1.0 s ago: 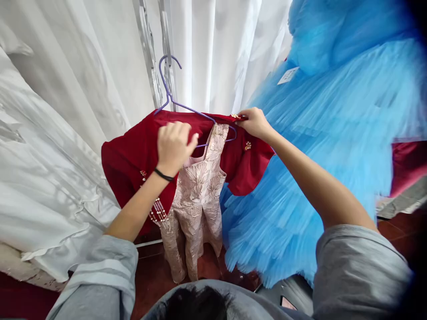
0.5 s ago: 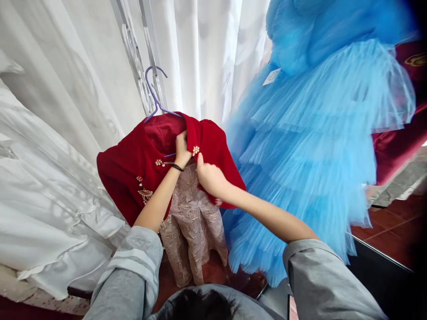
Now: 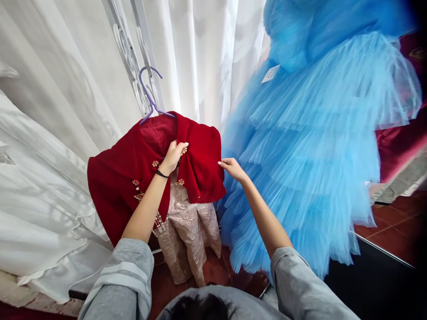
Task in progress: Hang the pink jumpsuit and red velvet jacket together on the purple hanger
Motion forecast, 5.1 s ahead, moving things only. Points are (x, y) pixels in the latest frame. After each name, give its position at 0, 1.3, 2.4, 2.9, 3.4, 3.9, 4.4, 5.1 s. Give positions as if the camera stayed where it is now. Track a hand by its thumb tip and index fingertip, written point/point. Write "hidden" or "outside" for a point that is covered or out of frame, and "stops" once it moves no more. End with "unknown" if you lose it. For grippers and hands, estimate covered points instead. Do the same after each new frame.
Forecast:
red velvet jacket: (157, 164) (172, 168) (182, 169) (176, 169) (169, 170) stops
left hand: (188, 143)/(186, 144) (161, 188)/(164, 190) (166, 156)/(170, 157) (163, 157)/(172, 153) (159, 160)/(162, 158) (161, 156)/(167, 156) (162, 152)/(158, 151) (164, 157)/(163, 154)
right hand: (220, 159)/(221, 159) (154, 199)/(164, 173) (173, 211)/(181, 196) (152, 191)/(152, 179) (172, 157)/(166, 151) (173, 157)/(168, 152) (165, 158)/(165, 152) (164, 153)/(167, 154)

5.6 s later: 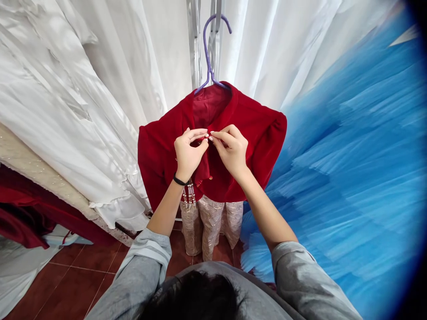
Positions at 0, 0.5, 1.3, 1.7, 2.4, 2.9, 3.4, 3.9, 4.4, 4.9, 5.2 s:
left hand: (206, 138)/(208, 133) (207, 141)/(203, 136) (208, 141)/(195, 140) (208, 139)/(191, 139) (207, 140)/(189, 134) (203, 151)/(207, 142) (209, 143)/(210, 145) (209, 144)/(207, 147) stops
right hand: (212, 134)/(208, 135) (211, 133)/(211, 138) (210, 133)/(208, 138) (208, 132)/(211, 138) (211, 139)/(205, 133) (228, 160)/(225, 152) (217, 137)/(212, 133) (215, 140)/(210, 135) (214, 138)/(211, 135) (214, 139)/(209, 137) (213, 138)/(209, 139)

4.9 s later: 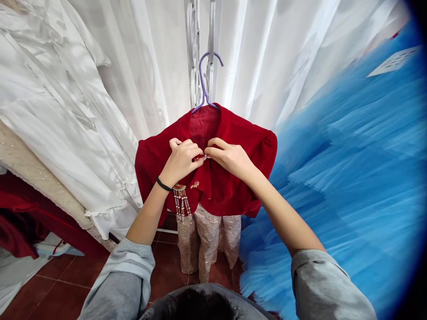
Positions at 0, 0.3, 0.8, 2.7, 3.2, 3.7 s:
red velvet jacket: (208, 169) (208, 169) (210, 170) hidden hidden (214, 311)
pink brocade jumpsuit: (208, 236) (208, 236) (208, 236) (202, 203) (202, 203) (204, 210)
left hand: (203, 155)/(199, 160) (202, 157)/(199, 160) (185, 151)/(183, 160) (172, 212)/(173, 218) (157, 189)/(149, 179) (159, 133)/(157, 134)
right hand: (209, 154)/(205, 152) (207, 154)/(204, 154) (233, 154)/(225, 150) unknown

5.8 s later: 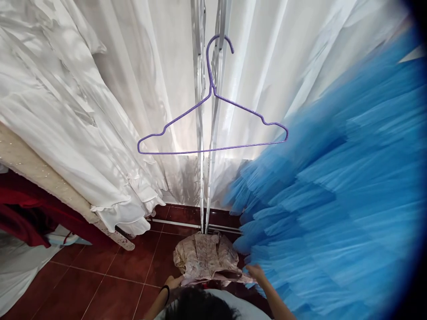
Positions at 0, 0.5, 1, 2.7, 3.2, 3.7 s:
red velvet jacket: (214, 285) (214, 285) (214, 285) (214, 285) (214, 285) (211, 267)
pink brocade jumpsuit: (207, 260) (205, 256) (195, 232) (210, 198) stops
right hand: (234, 258)/(242, 269) (224, 247)/(231, 257) (241, 188)/(243, 175) unknown

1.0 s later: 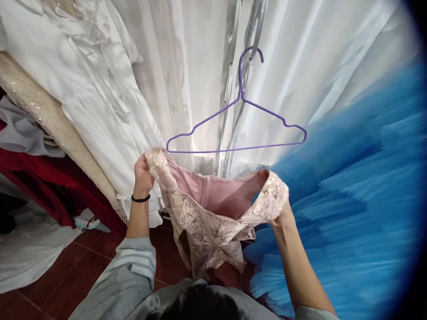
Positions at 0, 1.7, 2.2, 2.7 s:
red velvet jacket: (225, 285) (225, 285) (225, 285) (223, 267)
pink brocade jumpsuit: (212, 227) (226, 199) stops

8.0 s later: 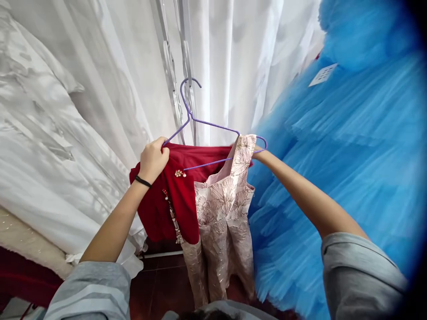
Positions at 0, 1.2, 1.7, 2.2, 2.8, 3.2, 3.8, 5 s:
red velvet jacket: (175, 188) (185, 175) (188, 176) (200, 182) (194, 177) (190, 175) (200, 173) (205, 183)
left hand: (164, 149)/(171, 143) (212, 134)/(224, 144) (205, 140)/(216, 147) unknown

